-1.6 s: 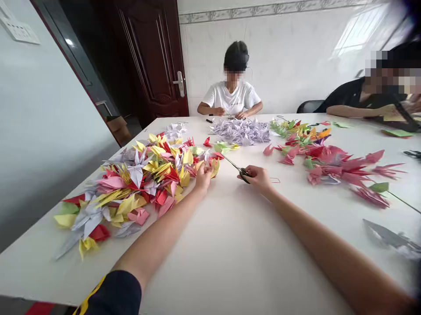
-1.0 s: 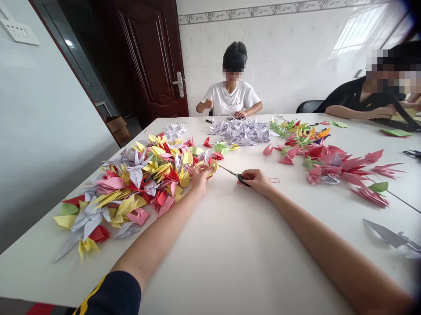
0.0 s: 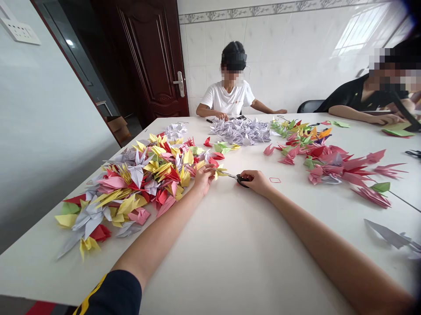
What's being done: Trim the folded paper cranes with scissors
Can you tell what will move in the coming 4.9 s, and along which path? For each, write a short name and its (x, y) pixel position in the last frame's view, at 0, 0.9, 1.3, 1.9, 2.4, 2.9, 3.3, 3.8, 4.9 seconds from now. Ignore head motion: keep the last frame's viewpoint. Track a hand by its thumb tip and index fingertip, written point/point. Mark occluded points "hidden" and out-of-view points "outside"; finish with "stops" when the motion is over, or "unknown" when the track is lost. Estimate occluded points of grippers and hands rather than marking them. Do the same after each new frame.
black-handled scissors: (236, 178) (235, 176) (235, 175) (235, 176) (234, 177) (235, 177) (235, 177) (235, 177) (245, 165)
yellow paper crane: (219, 172) (217, 172) (213, 170) (211, 170) (211, 172) (212, 172) (209, 171) (209, 170) (229, 182)
left hand: (217, 171)/(214, 165) (214, 170)/(210, 166) (209, 168)/(205, 165) (208, 166)/(202, 165) (209, 165)/(205, 165) (209, 166)/(206, 165) (205, 168)/(200, 165) (206, 166)/(200, 164) (228, 175)/(222, 171)

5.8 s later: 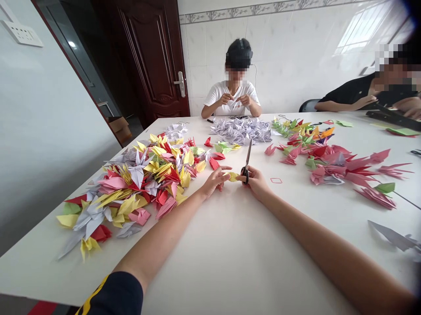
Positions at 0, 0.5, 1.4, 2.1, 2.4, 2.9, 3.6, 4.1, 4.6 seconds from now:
black-handled scissors: (247, 166) (248, 166) (250, 164) (248, 163) (246, 164) (248, 168) (271, 169) (268, 166) (268, 159)
yellow paper crane: (233, 177) (231, 178) (247, 158) (247, 158) (247, 158) (247, 158) (247, 158) (249, 153) (249, 151)
yellow paper crane: hidden hidden hidden hidden hidden (213, 177) (225, 170) (225, 175) (228, 169)
left hand: (231, 176)/(233, 170) (224, 169)/(225, 169) (219, 173)/(220, 175) (177, 168)/(179, 165) (177, 163)/(179, 163) (209, 171)/(209, 176) (219, 164)/(220, 168) (219, 169)/(221, 172) (222, 165)/(222, 168)
right hand: (236, 176)/(245, 175) (240, 179)/(244, 176) (242, 170)/(248, 170) (244, 167)/(249, 168) (243, 167)/(250, 169) (251, 171)/(257, 173) (275, 169)/(285, 169) (271, 165)/(278, 166) (268, 162)/(273, 161)

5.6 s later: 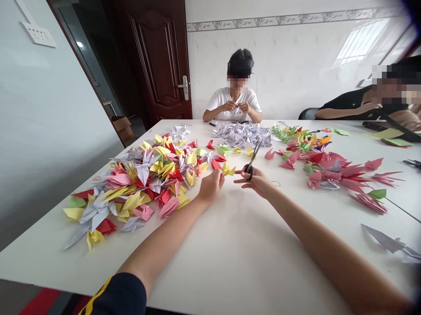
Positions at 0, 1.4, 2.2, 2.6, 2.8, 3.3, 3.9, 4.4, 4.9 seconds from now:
black-handled scissors: (251, 164) (245, 172) (243, 176) (243, 176) (245, 174) (251, 171) (247, 171) (246, 171) (243, 174)
yellow paper crane: (228, 171) (228, 177) (232, 181) (232, 180) (233, 180) (237, 176) (230, 175) stops
left hand: (223, 175)/(222, 177) (229, 181)/(233, 173) (231, 177)/(229, 178) (230, 177)/(229, 178) (231, 177)/(229, 178) (231, 183)/(232, 165) (233, 178)/(232, 175) (231, 178)/(228, 168) (232, 179)/(230, 169)
right hand: (239, 174)/(242, 172) (233, 179)/(242, 178) (237, 178)/(246, 180) (236, 178)/(246, 180) (237, 177)/(247, 179) (240, 176)/(247, 177) (236, 178)/(242, 177) stops

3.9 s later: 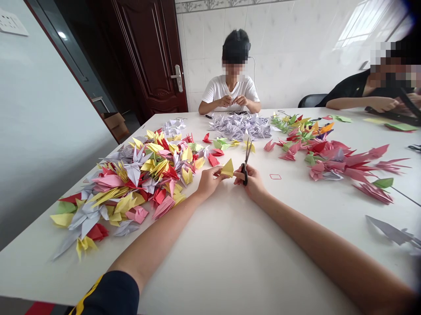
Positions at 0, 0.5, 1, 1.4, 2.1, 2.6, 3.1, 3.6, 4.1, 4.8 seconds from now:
black-handled scissors: (245, 165) (244, 166) (241, 169) (241, 169) (243, 168) (252, 164) (244, 167) (232, 183) (231, 183) (232, 178)
left hand: (230, 174)/(229, 170) (228, 174)/(225, 163) (230, 175)/(227, 164) (230, 175)/(229, 170) (230, 173)/(227, 167) (229, 172)/(227, 167) (230, 172)/(230, 177) (230, 172)/(225, 167) (229, 174)/(223, 163) (234, 179)/(223, 160)
right hand: (233, 174)/(240, 172) (231, 175)/(238, 172) (230, 176)/(241, 173) (233, 176)/(242, 174) (235, 174)/(245, 174) (237, 170)/(243, 167) (235, 173)/(244, 172) (240, 183)/(236, 179) (239, 183)/(234, 179) (232, 179)/(237, 172)

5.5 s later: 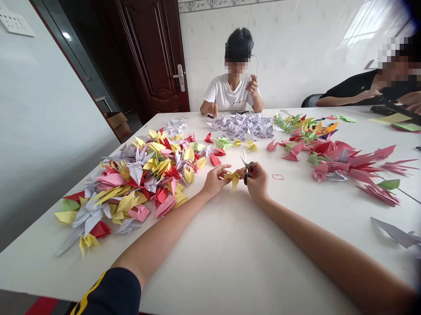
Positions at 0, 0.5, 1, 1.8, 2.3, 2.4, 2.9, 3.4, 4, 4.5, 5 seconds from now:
yellow paper crane: (233, 179) (233, 174) (232, 177) (233, 175) (235, 172) (234, 173) (233, 176) (228, 171) (230, 178) stops
right hand: (238, 171)/(249, 173) (236, 171)/(247, 171) (233, 174)/(247, 175) (238, 173)/(248, 173) (239, 173)/(245, 171) (239, 174)/(245, 171) (235, 176)/(242, 174) (234, 173)/(243, 171) (231, 179)/(240, 177) stops

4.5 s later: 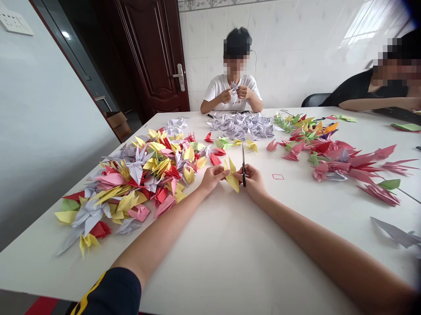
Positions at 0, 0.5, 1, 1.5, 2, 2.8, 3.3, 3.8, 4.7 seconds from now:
left hand: (231, 171)/(227, 174) (233, 175)/(229, 173) (233, 173)/(227, 176) (233, 174)/(227, 176) (234, 177)/(227, 175) (235, 176)/(229, 169) (237, 182)/(226, 178) (237, 180)/(229, 178) (231, 171)/(229, 172)

